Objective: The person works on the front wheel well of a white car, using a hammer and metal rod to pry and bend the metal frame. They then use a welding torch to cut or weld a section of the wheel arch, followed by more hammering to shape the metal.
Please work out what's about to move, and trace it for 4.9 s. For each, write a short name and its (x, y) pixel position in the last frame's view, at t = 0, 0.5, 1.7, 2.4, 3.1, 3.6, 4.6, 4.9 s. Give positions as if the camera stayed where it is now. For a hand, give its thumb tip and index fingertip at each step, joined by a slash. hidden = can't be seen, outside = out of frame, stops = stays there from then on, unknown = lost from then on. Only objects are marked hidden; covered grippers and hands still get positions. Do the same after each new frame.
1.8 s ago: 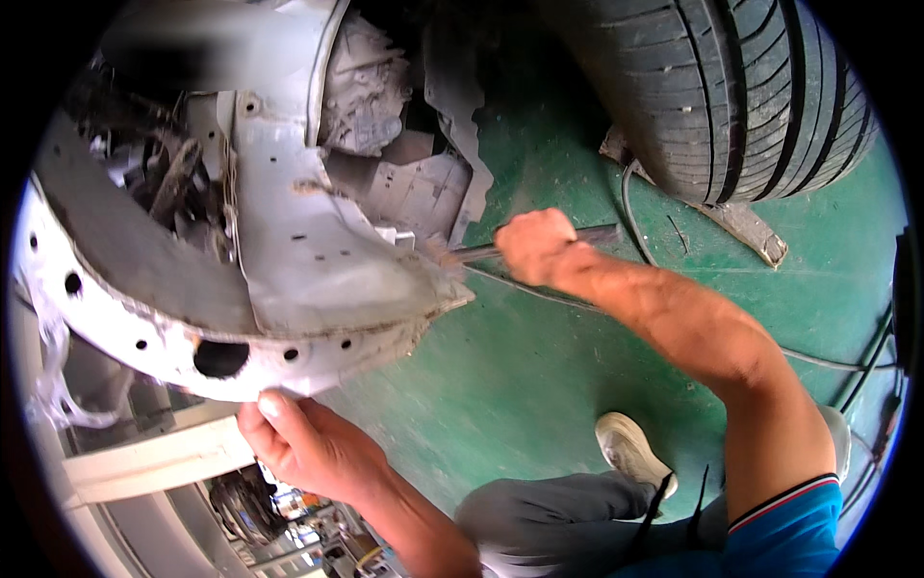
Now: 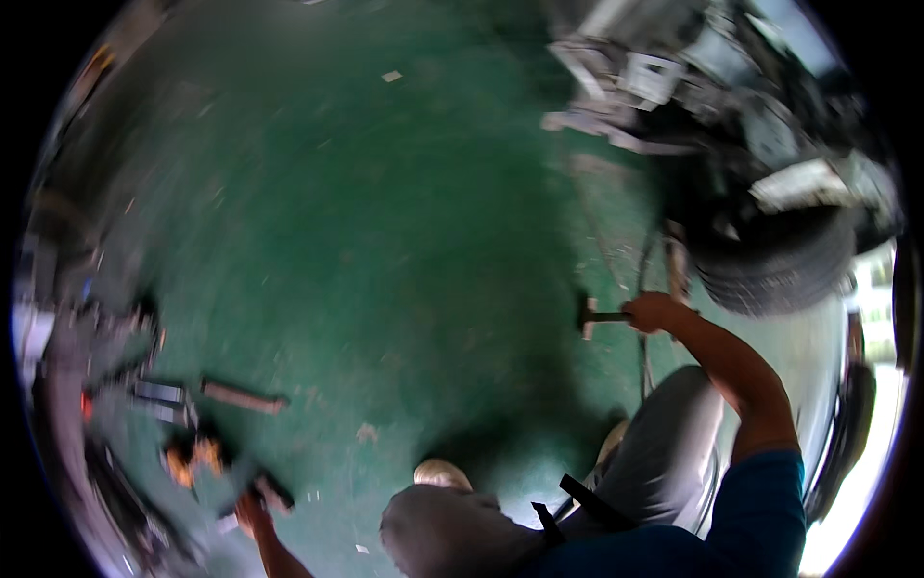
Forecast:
slim cross-peen hammer with metal handle: (618, 316) (604, 313) (715, 195) (730, 185) (733, 149) (746, 171) (738, 153) (727, 148)
heavy club hammer with dark pipe handle: (254, 506) (246, 454) (661, 192) (666, 134) hidden hidden hidden hidden
left hand: (252, 503)/(248, 498) (243, 468)/(235, 464) (675, 136)/(673, 150) (690, 87)/(695, 106) unknown
right hand: (630, 322)/(626, 318) (615, 328)/(613, 310) (711, 210)/(706, 217) (731, 191)/(725, 182) (730, 155)/(733, 147) (742, 167)/(743, 158) (737, 156)/(742, 147) (728, 152)/(731, 139)

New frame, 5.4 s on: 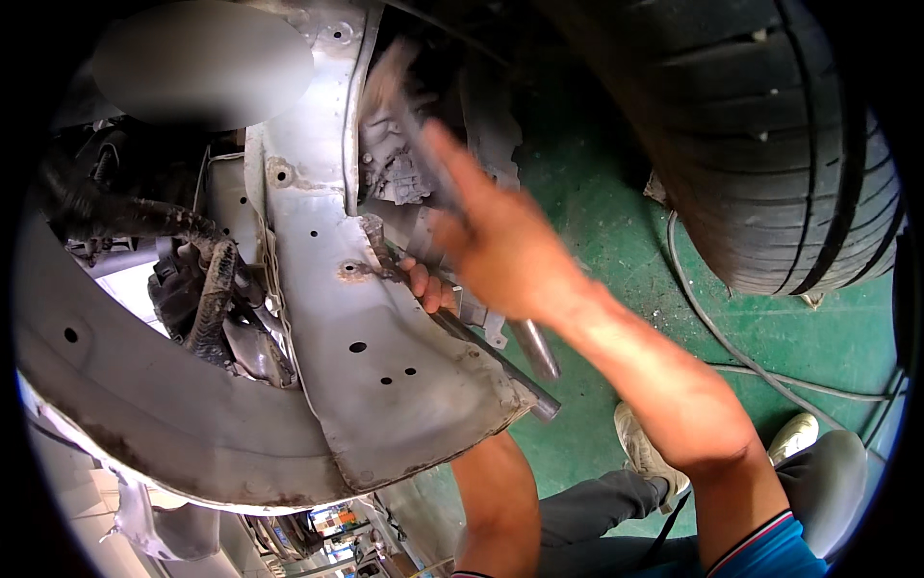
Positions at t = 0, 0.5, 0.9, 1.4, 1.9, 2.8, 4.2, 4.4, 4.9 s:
slim cross-peen hammer with metal handle: (450, 195) (439, 233) (430, 212) (427, 261) (462, 232) (477, 207) (431, 264) (476, 239) (575, 315)
heavy club hammer with dark pipe handle: hidden hidden hidden (443, 331) (444, 332) (450, 339) (451, 333) (457, 331) (567, 360)
right hand: (433, 260)/(420, 184) (427, 285)/(411, 215) (428, 252)/(406, 180) (427, 270)/(406, 202) (441, 263)/(427, 192) (439, 234)/(439, 178) (433, 277)/(419, 211) (468, 273)/(458, 205) (579, 353)/(575, 299)

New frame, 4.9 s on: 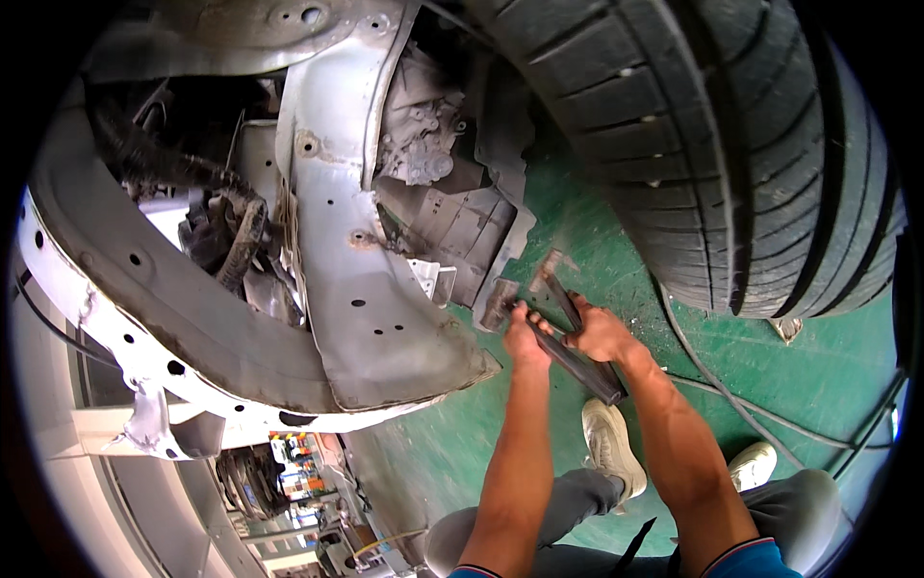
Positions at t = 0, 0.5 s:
slim cross-peen hammer with metal handle: (567, 306) (569, 328)
heavy club hammer with dark pipe handle: (553, 348) (571, 435)
left hand: (517, 302)/(524, 311) (559, 409)/(562, 418)
right hand: (565, 342)/(570, 292) (555, 325)/(559, 308)

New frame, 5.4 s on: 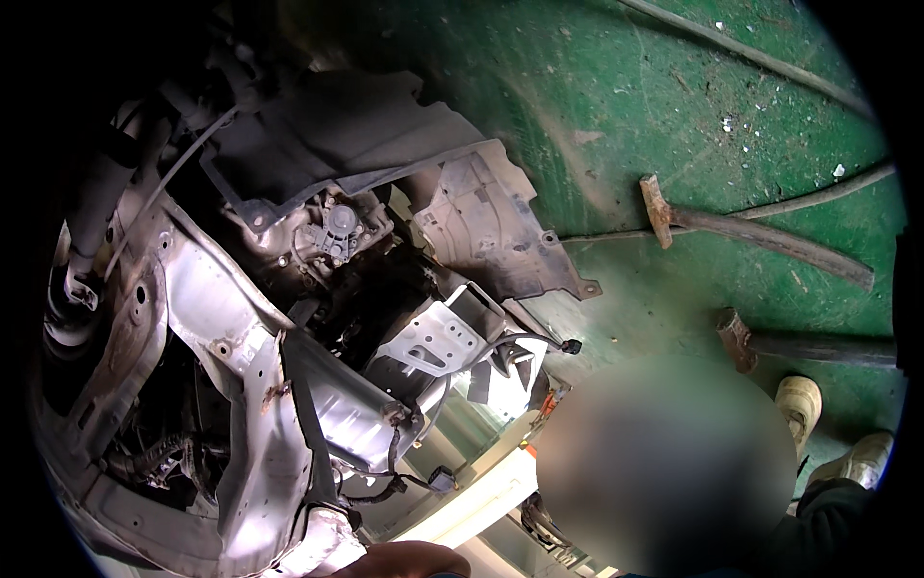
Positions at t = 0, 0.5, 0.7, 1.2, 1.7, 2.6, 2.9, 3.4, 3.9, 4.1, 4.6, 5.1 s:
slim cross-peen hammer with metal handle: (751, 231) (751, 231) (751, 231) (751, 231) (751, 231) (511, 329) (475, 324) (495, 333) (436, 368) (423, 348) (375, 338) (367, 365)
heavy club hammer with dark pipe handle: (801, 347) (801, 347) (801, 347) (801, 347) (813, 333) hidden (834, 135) (704, 152) (698, 157) (705, 156) (678, 134) (667, 136)
left hand: outside outside outside outside (766, 206)/(772, 223) (589, 368)/(602, 366) (534, 347)/(546, 359) (546, 364)/(563, 380) (480, 406)/(498, 419) (469, 396)/(483, 410) (435, 379)/(451, 392) (423, 422)/(430, 428)

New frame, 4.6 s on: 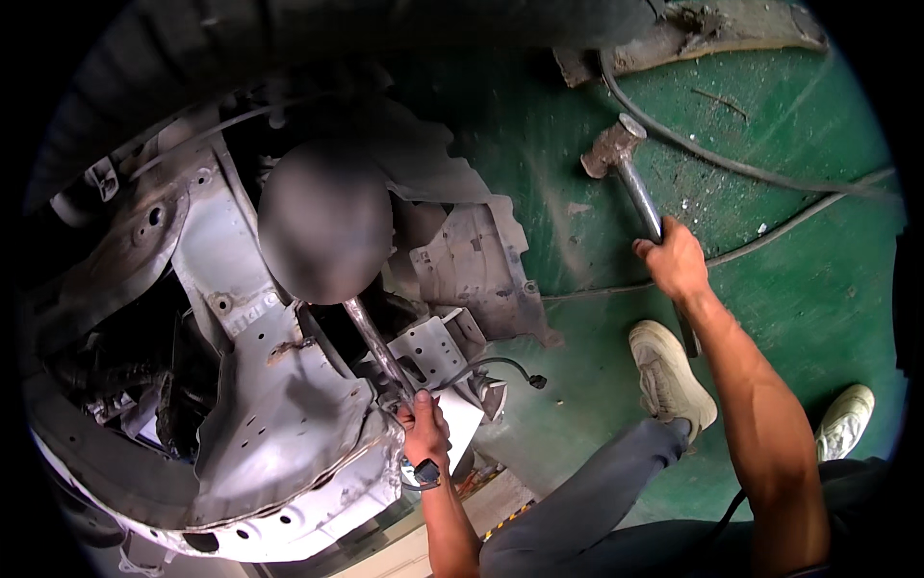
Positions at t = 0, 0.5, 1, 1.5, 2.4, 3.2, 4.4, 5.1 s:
slim cross-peen hammer with metal handle: (371, 340) (353, 368) (351, 355) (355, 352) (346, 373) (348, 366) (355, 349) (353, 352)
heavy club hammer with dark pipe handle: (647, 214) (639, 214) (520, 273) (441, 334) (441, 351) (444, 351) (437, 329) (443, 322)
left hand: (418, 390)/(429, 407) (396, 434)/(400, 441) (395, 428)/(398, 431) (398, 417)/(409, 437) (398, 439)/(407, 455) (397, 437)/(410, 453) (422, 409)/(425, 409) (413, 401)/(403, 397)
right hand: (640, 244)/(660, 238) (625, 242)/(644, 244) (506, 310)/(517, 306) (426, 370)/(441, 369) (432, 381)/(444, 378) (428, 383)/(443, 385) (423, 363)/(438, 365) (433, 354)/(449, 352)

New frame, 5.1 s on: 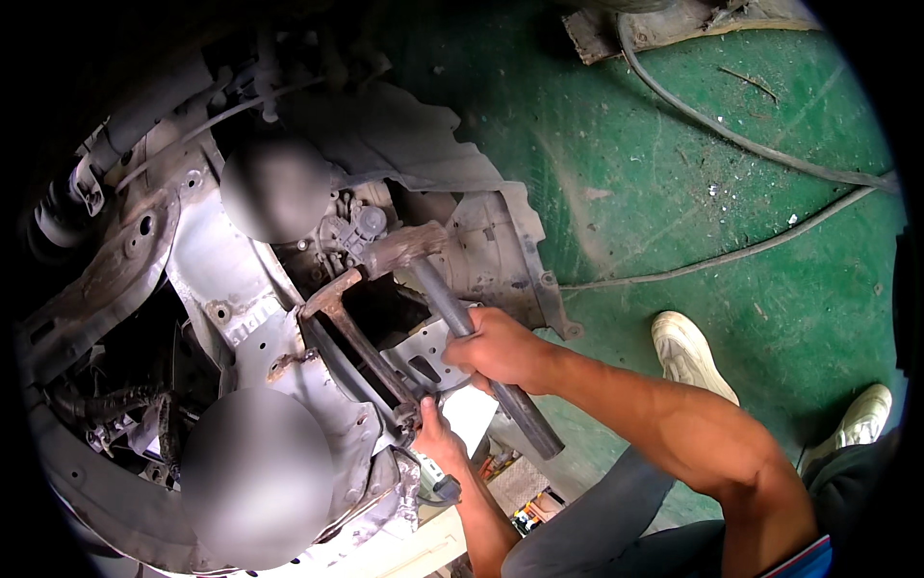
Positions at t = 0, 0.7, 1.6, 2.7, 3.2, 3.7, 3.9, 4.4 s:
slim cross-peen hammer with metal handle: (364, 351) (381, 331) (387, 298) (384, 329) (385, 310) (423, 300) (424, 313) (390, 323)
heavy club hammer with dark pipe handle: (458, 321) (574, 287) (634, 296) (594, 290) (523, 314) (508, 294) (605, 257) (586, 288)
left hand: (428, 400)/(418, 395) (432, 400)/(435, 405) (443, 397)/(447, 398) (432, 401)/(443, 403) (431, 397)/(445, 394) (433, 394)/(443, 388) (435, 405)/(444, 398) (436, 408)/(442, 400)
right hand: (448, 357)/(466, 354) (549, 320)/(561, 318) (610, 323)/(620, 318) (575, 320)/(584, 316) (518, 354)/(529, 343) (501, 337)/(508, 329) (571, 289)/(572, 286) (574, 316)/(583, 310)

